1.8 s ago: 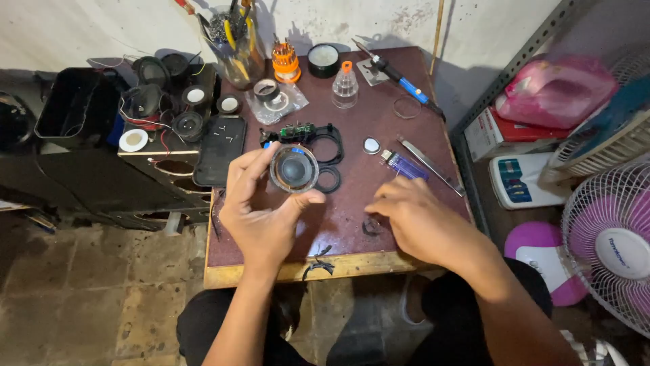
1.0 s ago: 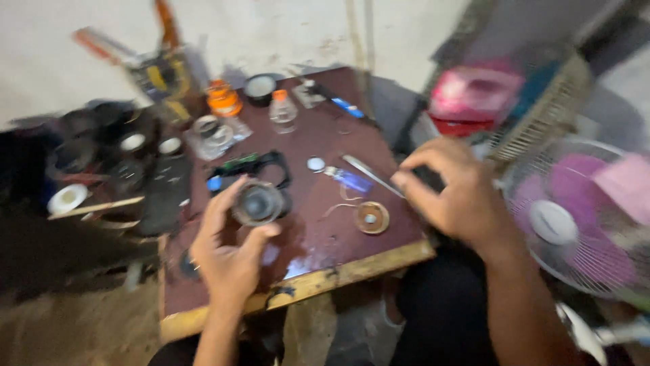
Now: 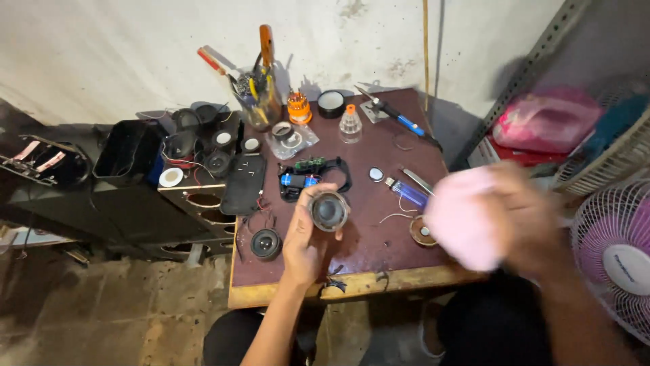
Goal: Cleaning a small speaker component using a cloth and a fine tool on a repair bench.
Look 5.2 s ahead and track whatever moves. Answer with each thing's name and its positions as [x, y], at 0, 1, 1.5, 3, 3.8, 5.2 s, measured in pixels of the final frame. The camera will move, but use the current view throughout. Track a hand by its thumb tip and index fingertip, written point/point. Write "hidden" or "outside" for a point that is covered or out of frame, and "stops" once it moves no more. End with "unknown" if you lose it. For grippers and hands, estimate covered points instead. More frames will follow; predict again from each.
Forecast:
small round metal-rimmed speaker driver: [328, 210] [336, 220] [336, 221] [353, 227] [344, 222] [343, 226]
pink cloth: [465, 219] [348, 221] [369, 206] [358, 215] [348, 231] [348, 229]
left hand: [297, 206]/[332, 187] [314, 209]/[340, 201] [309, 209]/[341, 201] [334, 214]/[357, 204] [318, 208]/[346, 201] [327, 210]/[348, 211]
right hand: [481, 199]/[478, 184] [365, 227]/[348, 224] [388, 209]/[369, 200] [371, 221]/[359, 219] [362, 240]/[354, 244] [352, 242]/[345, 237]

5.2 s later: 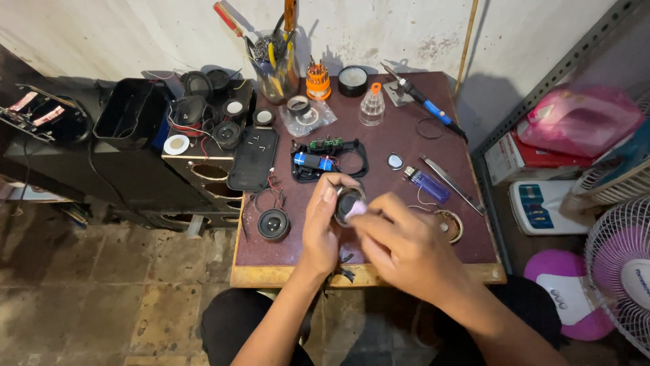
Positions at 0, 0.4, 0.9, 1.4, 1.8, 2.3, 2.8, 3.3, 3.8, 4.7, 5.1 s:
small round metal-rimmed speaker driver: [349, 206] [350, 209] [348, 205] [346, 205] [348, 205] [349, 207] [355, 208] [346, 203] [351, 207] [315, 199] [343, 212]
pink cloth: [356, 210] [357, 201] [354, 219] [355, 215] [351, 212] [359, 215] [363, 198] [365, 207] [419, 245] [445, 216] [408, 230]
left hand: [333, 189]/[355, 191] [329, 186]/[363, 190] [322, 178]/[357, 183] [321, 177]/[353, 185] [326, 177]/[359, 187] [329, 179]/[360, 188] [336, 182]/[363, 189] [325, 179]/[355, 184] [326, 184]/[358, 187] [345, 188]/[331, 183] [379, 206]/[361, 199]
right hand: [360, 224]/[352, 218] [360, 217]/[348, 214] [363, 233]/[352, 230] [366, 232]/[355, 226] [363, 225]/[351, 223] [375, 222]/[359, 226] [377, 207]/[363, 206] [380, 221]/[370, 220] [391, 216]/[390, 210] [446, 168]/[446, 165] [380, 206]/[378, 206]

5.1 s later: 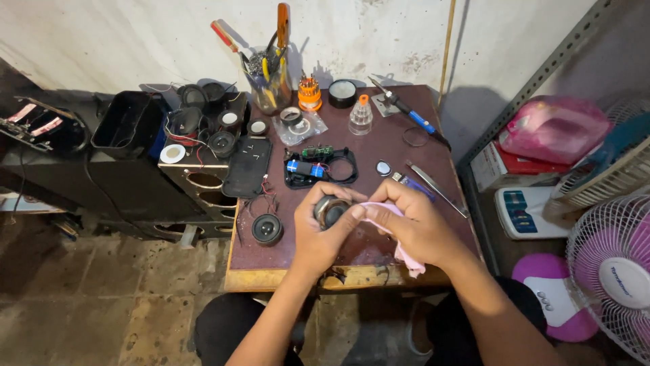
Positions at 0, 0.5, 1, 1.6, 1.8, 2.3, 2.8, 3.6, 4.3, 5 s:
small round metal-rimmed speaker driver: [332, 212] [329, 207] [321, 207] [343, 213] [350, 217] [345, 215] [340, 212] [340, 212] [339, 211] [348, 213]
pink cloth: [394, 230] [381, 210] [379, 201] [366, 203] [378, 209] [373, 214] [351, 216] [362, 218] [367, 216] [375, 211]
left hand: [366, 206]/[349, 200] [356, 203]/[342, 195] [352, 198]/[335, 191] [303, 185]/[352, 184] [319, 187]/[360, 187] [318, 185]/[356, 188] [316, 183]/[353, 185] [319, 186]/[351, 183] [317, 187]/[347, 181] [328, 187]/[355, 179]
right hand: [367, 208]/[366, 208] [365, 216]/[363, 184] [370, 199]/[362, 196] [372, 199]/[364, 200] [363, 203]/[358, 202] [360, 207]/[359, 208] [360, 215]/[357, 216] [356, 211]/[355, 211] [357, 210]/[355, 208] [361, 202]/[358, 202]

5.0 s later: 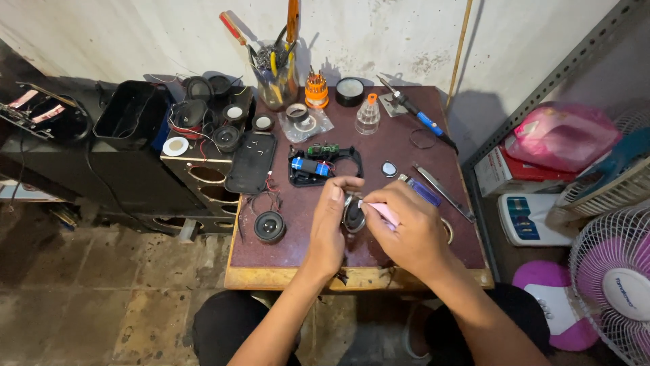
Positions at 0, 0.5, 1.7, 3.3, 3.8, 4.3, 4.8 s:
small round metal-rimmed speaker driver: [353, 213] [347, 209] [346, 208] [250, 238] [267, 214] [298, 197] [289, 195]
pink cloth: [382, 212] [378, 217] [376, 214] [543, 174] [646, 193] hidden hidden
metal tweezers: [444, 192] [444, 192] [444, 192] [444, 192] [444, 192] [444, 192] [430, 178]
left hand: [335, 187]/[362, 180] [327, 187]/[353, 179] [325, 183]/[352, 178] [223, 224]/[251, 208] [240, 199]/[260, 186] [265, 169]/[305, 167] [249, 164]/[301, 168]
right hand: [367, 203]/[365, 203] [366, 213]/[362, 210] [370, 211]/[364, 209] [568, 134]/[569, 131] [616, 156]/[630, 166] [558, 186]/[567, 170] [434, 184]/[433, 173]

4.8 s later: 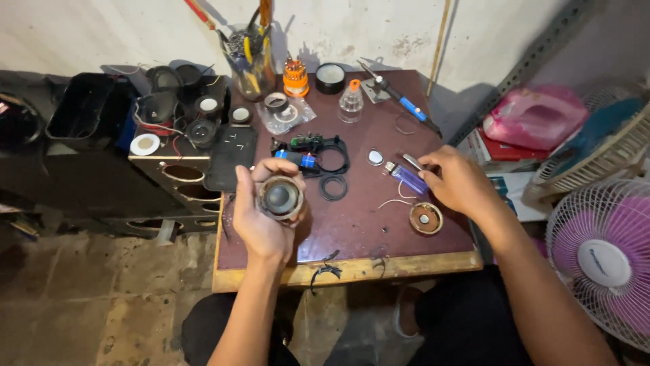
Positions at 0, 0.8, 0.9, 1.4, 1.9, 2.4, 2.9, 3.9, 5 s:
small round metal-rimmed speaker driver: [280, 197] [291, 202] [307, 203] [337, 209] [344, 211] [349, 214] [352, 218] [354, 220] [359, 222]
metal tweezers: [424, 171] [405, 159] [385, 168] [376, 187] [388, 194] [391, 197] [393, 200] [392, 201] [398, 201]
left hand: [234, 167]/[291, 168] [257, 173]/[295, 176] [271, 177]/[307, 180] [307, 189]/[336, 188] [312, 196]/[340, 192] [319, 202]/[344, 198] [320, 204]/[346, 201] [330, 195]/[355, 203] [345, 193]/[366, 208]
right hand: [424, 174]/[422, 164] [414, 173]/[401, 153] [392, 188]/[377, 171] [367, 203]/[355, 188] [369, 202]/[360, 204] [367, 206]/[360, 213] [370, 209]/[364, 219] [376, 206]/[371, 217] [378, 202]/[374, 211]

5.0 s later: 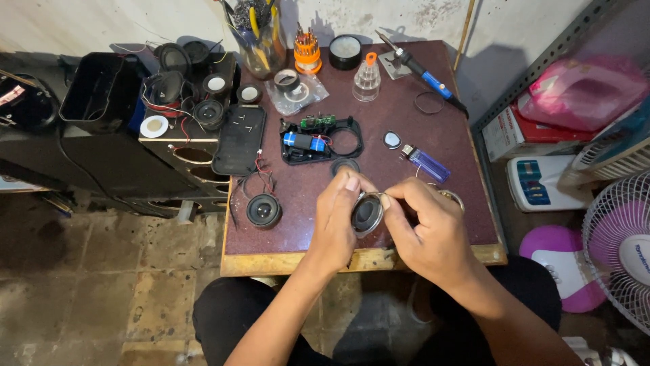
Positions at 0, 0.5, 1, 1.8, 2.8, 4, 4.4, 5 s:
left hand: [352, 182]/[375, 198] [352, 178]/[378, 194] [338, 179]/[368, 191] [342, 178]/[369, 193] [337, 179]/[365, 193] [343, 178]/[370, 195] [342, 177]/[370, 191] [349, 179]/[376, 193]
right hand: [389, 192]/[384, 201] [387, 191]/[385, 199] [388, 198]/[383, 205] [388, 206]/[380, 213] [389, 203]/[383, 210] [389, 205]/[381, 210] [391, 202]/[381, 201] [387, 191]/[386, 199]

